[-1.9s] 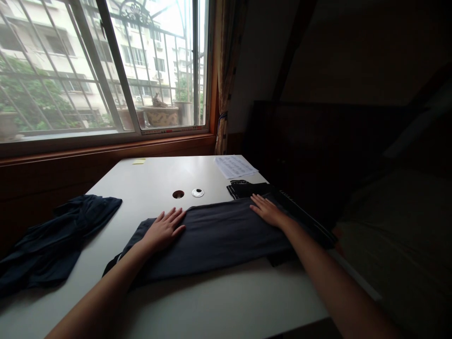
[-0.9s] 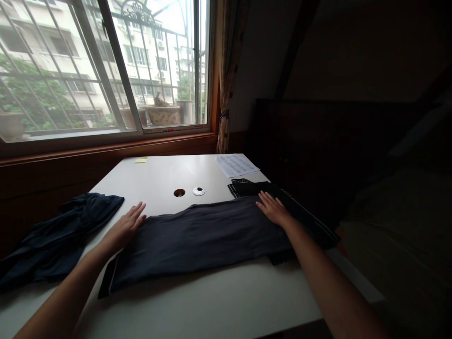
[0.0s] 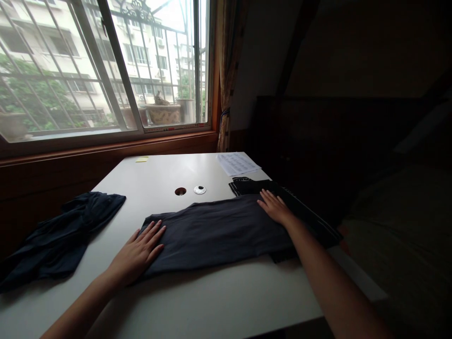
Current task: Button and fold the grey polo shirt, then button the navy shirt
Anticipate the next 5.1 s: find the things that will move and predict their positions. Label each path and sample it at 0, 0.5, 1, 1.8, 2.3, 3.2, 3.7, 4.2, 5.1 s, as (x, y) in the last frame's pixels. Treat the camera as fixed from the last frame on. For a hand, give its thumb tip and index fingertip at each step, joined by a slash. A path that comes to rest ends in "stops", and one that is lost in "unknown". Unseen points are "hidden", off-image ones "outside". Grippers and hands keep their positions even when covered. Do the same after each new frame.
left hand: (161, 247)/(166, 228) (214, 236)/(218, 219) (221, 213)/(222, 201) (204, 211)/(205, 200) (205, 211)/(206, 201) (191, 209)/(192, 200) (156, 217)/(156, 214) (156, 215)/(155, 214) (174, 225)/(180, 213)

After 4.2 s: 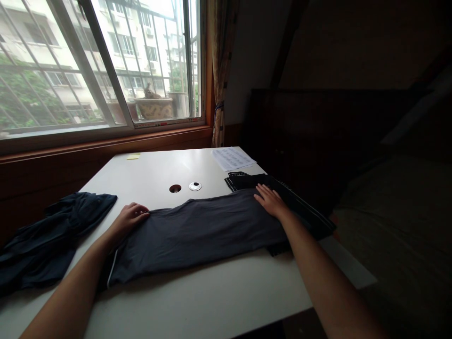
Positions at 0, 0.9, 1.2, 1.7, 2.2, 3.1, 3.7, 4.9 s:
left hand: (150, 213)/(148, 213) (169, 223)/(174, 211) (199, 256)/(208, 234) (198, 255)/(206, 233) (179, 235)/(184, 216) unknown

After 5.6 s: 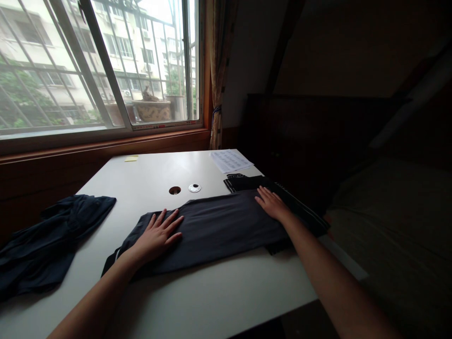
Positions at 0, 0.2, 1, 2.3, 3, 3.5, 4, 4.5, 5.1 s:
grey polo shirt: (214, 229) (214, 229) (214, 229) (214, 229) (214, 229) (214, 229) (214, 229) (214, 229) (202, 233)

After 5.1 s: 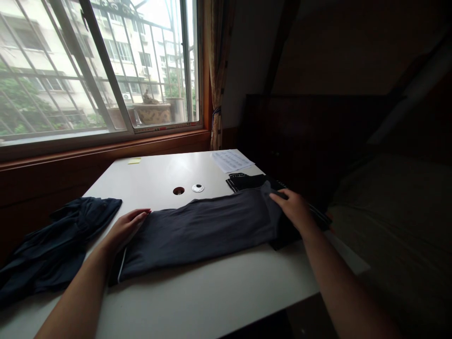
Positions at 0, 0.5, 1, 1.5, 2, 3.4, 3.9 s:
grey polo shirt: (208, 231) (181, 230) (180, 243) (204, 239) (203, 236) (201, 238) (196, 232)
left hand: (147, 214)/(150, 211) (146, 214)/(150, 212) (148, 215)/(151, 212) (148, 214)/(152, 212) (177, 219)/(178, 216) (173, 214)/(171, 217) (155, 204)/(153, 203)
right hand: (272, 193)/(274, 194) (151, 276)/(152, 251) (222, 231)/(217, 213) (244, 215)/(237, 208) (208, 287)/(206, 268) (207, 281)/(209, 279) (186, 279)/(188, 275)

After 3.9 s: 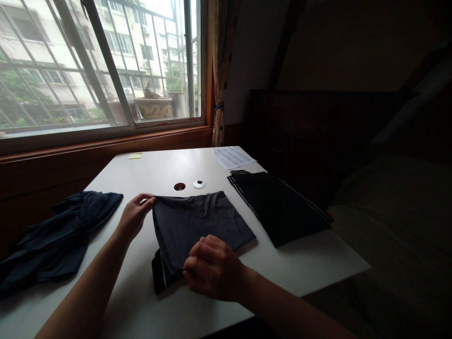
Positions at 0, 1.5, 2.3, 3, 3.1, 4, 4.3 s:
grey polo shirt: (196, 228) (192, 240) stops
left hand: (156, 199)/(154, 198) (163, 217)/(164, 215) (148, 211)/(149, 209) (203, 234)/(198, 213) (197, 227)/(191, 209) (195, 227)/(195, 209) (203, 245)/(207, 226)
right hand: (186, 273)/(188, 270) (215, 197)/(213, 193) (223, 208)/(223, 196) (203, 217)/(200, 204) (203, 213)/(201, 200) unknown

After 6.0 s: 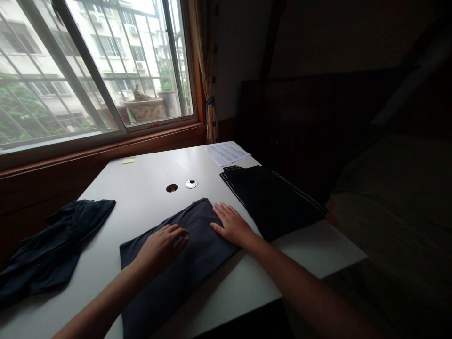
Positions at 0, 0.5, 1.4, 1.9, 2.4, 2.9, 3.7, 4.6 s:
grey polo shirt: (184, 260) (185, 254) (184, 255) (184, 255) (184, 255) (184, 255) (184, 255) (193, 255)
left hand: (187, 239)/(190, 236) (206, 200)/(205, 200) (190, 191)/(191, 190) (203, 209)/(208, 198) (182, 208)/(187, 193) (169, 221)/(173, 207) (163, 232)/(168, 214) (151, 267)/(147, 271)
right hand: (212, 224)/(212, 208) (219, 221)/(216, 212) (217, 224)/(215, 215) (219, 224)/(216, 218) (219, 224)/(215, 217) (219, 224)/(215, 216) (222, 234)/(218, 215) (218, 201)/(217, 200)

